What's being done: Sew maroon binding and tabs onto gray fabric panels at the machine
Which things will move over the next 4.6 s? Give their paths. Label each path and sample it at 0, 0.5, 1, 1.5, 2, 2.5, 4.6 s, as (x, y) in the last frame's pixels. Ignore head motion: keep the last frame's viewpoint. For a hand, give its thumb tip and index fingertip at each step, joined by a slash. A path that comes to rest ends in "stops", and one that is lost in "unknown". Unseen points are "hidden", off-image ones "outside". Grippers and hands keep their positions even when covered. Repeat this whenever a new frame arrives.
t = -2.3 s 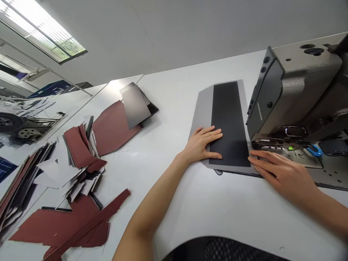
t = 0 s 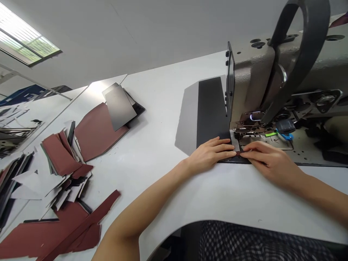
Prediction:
gray fabric panel with black stripe: (205, 117) (205, 114) (205, 107) (205, 107) (184, 141) (194, 188) (192, 184)
left hand: (223, 155)/(236, 155) (222, 150)/(236, 151) (225, 137)/(234, 139) (223, 137)/(233, 139) (219, 153)/(231, 144) (227, 170)/(240, 162) (232, 181)/(232, 161)
right hand: (250, 155)/(240, 156) (251, 152)/(237, 153) (250, 147)/(237, 143) (252, 148)/(239, 145) (261, 152)/(249, 151) (257, 174)/(253, 167) (253, 169)/(244, 156)

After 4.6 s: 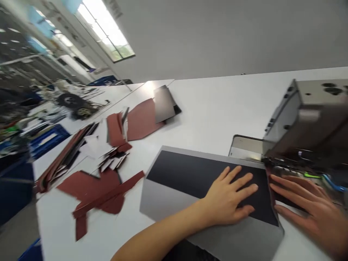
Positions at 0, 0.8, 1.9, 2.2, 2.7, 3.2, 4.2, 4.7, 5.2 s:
gray fabric panel with black stripe: (208, 194) (207, 192) (208, 183) (209, 173) (209, 171) stops
left hand: (254, 210)/(257, 188) (253, 211)/(264, 200) (253, 201)/(262, 190) (252, 190)/(261, 179) (253, 187)/(262, 178) (256, 182)/(272, 179) (268, 202)/(267, 201) (268, 196)/(267, 195) (256, 196)/(269, 202)
right hand: (280, 207)/(272, 188) (277, 203)/(267, 188) (273, 196)/(266, 181) (272, 189)/(270, 185) (282, 202)/(267, 192) (278, 196)/(270, 194) (282, 204)/(272, 196) (275, 190)/(269, 192) (272, 186)/(269, 189)

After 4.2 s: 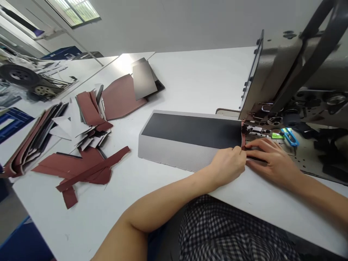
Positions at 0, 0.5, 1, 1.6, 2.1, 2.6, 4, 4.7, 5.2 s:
gray fabric panel with black stripe: (191, 140) (190, 140) (190, 139) (191, 136) (194, 126) (194, 124) (191, 156) (191, 151) (191, 145)
left hand: (239, 161)/(239, 161) (239, 156)/(238, 155) (230, 157)/(240, 161) (225, 153)/(234, 157) (228, 138)/(236, 141) (229, 135)/(237, 138) (236, 145)/(246, 141) (234, 148)/(243, 152) (233, 146)/(242, 149)
right hand: (249, 160)/(242, 156) (245, 151)/(241, 154) (244, 149)/(241, 152) (252, 157)/(241, 150) (252, 143)/(242, 136) (253, 146)/(242, 137) (257, 144)/(246, 142) (252, 154)/(242, 158) (252, 154)/(241, 157)

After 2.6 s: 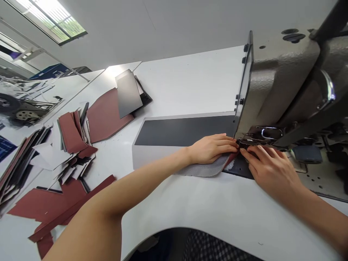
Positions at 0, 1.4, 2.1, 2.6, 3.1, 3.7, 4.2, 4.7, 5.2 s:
gray fabric panel with black stripe: (186, 142) (184, 184) (184, 177) (185, 169) (187, 148) (186, 151) (196, 208) (200, 197) (201, 204)
left hand: (227, 152)/(237, 154) (236, 164)/(248, 158) (234, 169)/(246, 172) (233, 166)/(244, 168) (229, 141)/(238, 145) (229, 147)/(238, 147) (240, 162)/(239, 150) (238, 164)/(242, 153) (252, 209)/(258, 212)
right hand: (256, 163)/(242, 151) (261, 162)/(248, 159) (257, 176)/(246, 181) (258, 175)/(244, 177) (257, 165)/(242, 154) (257, 166)/(241, 159) (254, 168)/(240, 163) (320, 142)/(320, 154) (256, 222)/(252, 216)

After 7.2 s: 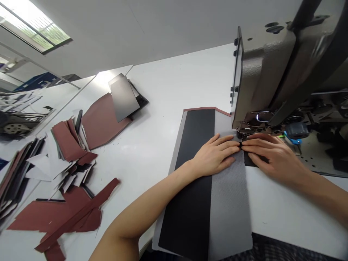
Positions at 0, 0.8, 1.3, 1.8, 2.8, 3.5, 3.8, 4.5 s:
gray fabric panel with black stripe: (207, 178) (207, 179) (209, 162) (208, 162) (209, 160) (210, 160) (209, 159) (209, 145)
small white label: hidden hidden hidden hidden (235, 149) (239, 144) (239, 144) hidden
left hand: (235, 159)/(240, 150) (234, 159)/(240, 150) (233, 141)/(235, 136) (236, 149)/(240, 144) (229, 153)/(236, 154) (235, 157)/(238, 148) (235, 157)/(238, 148) (230, 141)/(233, 135)
right hand: (254, 152)/(245, 149) (252, 155)/(241, 150) (255, 144)/(249, 144) (281, 146)/(273, 141) (276, 162)/(265, 158) (258, 153)/(242, 147) (256, 150)/(242, 144) (284, 177)/(269, 173)

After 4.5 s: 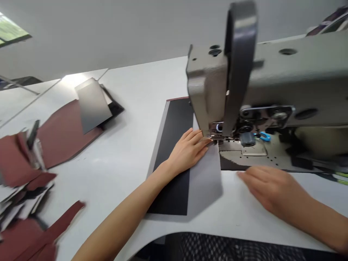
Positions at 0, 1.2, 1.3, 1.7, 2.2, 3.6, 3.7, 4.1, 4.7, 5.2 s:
gray fabric panel with black stripe: (187, 154) (189, 153) (188, 153) (189, 152) (189, 150) (188, 131) (189, 131) (189, 131) (190, 124) (191, 120)
left hand: (208, 148)/(211, 142) (210, 153)/(213, 151) (209, 157)/(214, 150) (215, 167)/(218, 155) (214, 165)/(217, 154) (207, 169)/(205, 174) (207, 167)/(206, 171) (207, 163)/(215, 162) (208, 156)/(216, 152) (207, 148)/(216, 147)
right hand: (255, 180)/(243, 177) (228, 145)/(230, 150) (228, 144)/(230, 149) (226, 145)/(227, 146) (234, 156)/(219, 154) (222, 164)/(220, 162) (220, 162)/(219, 163) (220, 156)/(222, 159) (230, 153)/(219, 150) (230, 152)/(221, 148)

